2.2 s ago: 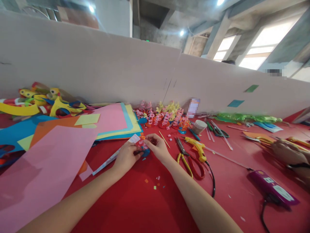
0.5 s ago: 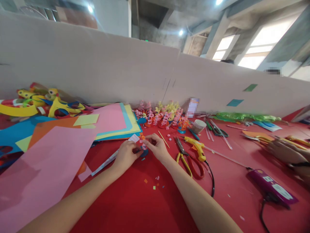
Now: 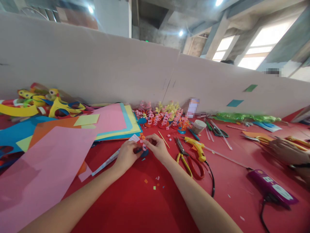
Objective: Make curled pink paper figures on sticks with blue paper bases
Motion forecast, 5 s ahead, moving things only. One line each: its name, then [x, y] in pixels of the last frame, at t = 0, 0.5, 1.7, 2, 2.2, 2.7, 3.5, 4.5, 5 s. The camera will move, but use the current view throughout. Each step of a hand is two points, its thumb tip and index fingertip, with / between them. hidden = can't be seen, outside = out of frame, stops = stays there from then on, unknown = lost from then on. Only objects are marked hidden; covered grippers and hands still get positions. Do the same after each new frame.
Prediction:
right hand: [144, 141]/[144, 141] [144, 141]/[144, 140] [148, 148]/[146, 147] [148, 153]/[147, 153] [147, 153]/[146, 154] [151, 146]/[148, 145] [145, 141]/[144, 138] [144, 141]/[146, 142] [142, 141]/[143, 142]

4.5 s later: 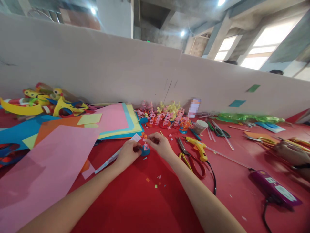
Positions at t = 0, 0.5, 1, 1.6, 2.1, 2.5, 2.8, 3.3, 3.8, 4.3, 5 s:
curled pink paper figure with blue base: [145, 146] [145, 147] [145, 147] [145, 146] [145, 147] [145, 147] [145, 147] [145, 147] [145, 146] [154, 131] [147, 124]
left hand: [139, 151]/[143, 150] [139, 150]/[144, 150] [140, 151]/[143, 151] [140, 152]/[143, 151] [140, 152]/[144, 150] [140, 152]/[144, 151] [141, 151]/[143, 151] [138, 149]/[142, 149] [137, 149]/[141, 149] [137, 146]/[140, 148] [149, 160]/[155, 157]
right hand: [146, 140]/[147, 141] [144, 140]/[144, 141] [144, 140]/[145, 141] [145, 140]/[146, 142] [145, 141]/[146, 141] [146, 141]/[145, 140] [146, 141]/[146, 140] [148, 142]/[147, 139] [147, 142]/[147, 140] [157, 125]/[157, 126] [149, 121]/[148, 120]

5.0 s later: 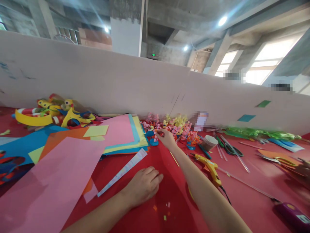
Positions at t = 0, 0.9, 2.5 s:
curled pink paper figure with blue base: [155, 138] [154, 141] [152, 149]
left hand: [158, 182]/[164, 177] [158, 181]/[163, 178] [124, 147]/[125, 145]
right hand: [156, 134]/[155, 134] [159, 137]/[157, 136] [172, 143]/[169, 134]

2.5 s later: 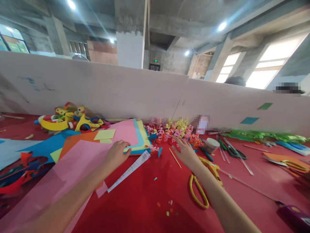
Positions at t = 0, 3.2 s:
blue paper sheet with round cutouts: [49, 146] [117, 116]
left hand: [131, 148]/[132, 147] [74, 82]/[70, 77]
right hand: [174, 145]/[172, 136] [155, 158]/[156, 156]

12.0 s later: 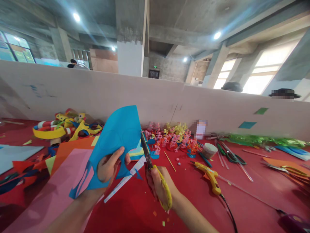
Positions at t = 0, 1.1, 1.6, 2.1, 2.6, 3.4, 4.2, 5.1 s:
blue paper sheet with round cutouts: [114, 144] [116, 143] [121, 143] [121, 143] [121, 143] [120, 143] [111, 155] [117, 151]
scissors with yellow and red handles: [155, 175] [153, 175] [156, 172] [156, 172] [156, 172] [154, 174] [145, 184] [149, 180]
left hand: [126, 147]/[127, 162] [129, 142]/[127, 142] [135, 147]/[133, 151] [137, 148]/[134, 153] [135, 149]/[130, 158] [106, 135]/[122, 143] [126, 159]/[123, 151] [124, 157]/[122, 150]
right hand: [151, 168]/[152, 182] [153, 169]/[150, 186] [158, 166]/[152, 181] unknown

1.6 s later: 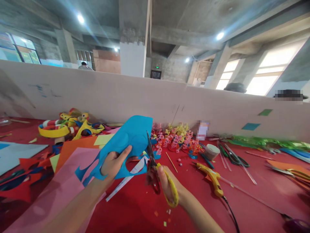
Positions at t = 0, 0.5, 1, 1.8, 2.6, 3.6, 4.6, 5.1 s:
blue paper sheet with round cutouts: [124, 142] [124, 142] [123, 142] [123, 142] [113, 154] [119, 150] hidden hidden
scissors with yellow and red handles: [158, 172] [158, 172] [158, 172] [156, 173] [147, 183] [151, 179] stops
left hand: [137, 146]/[135, 151] [139, 148]/[137, 153] [137, 148]/[132, 158] [109, 134]/[125, 142] [128, 158]/[126, 150] [126, 156]/[124, 150] unknown

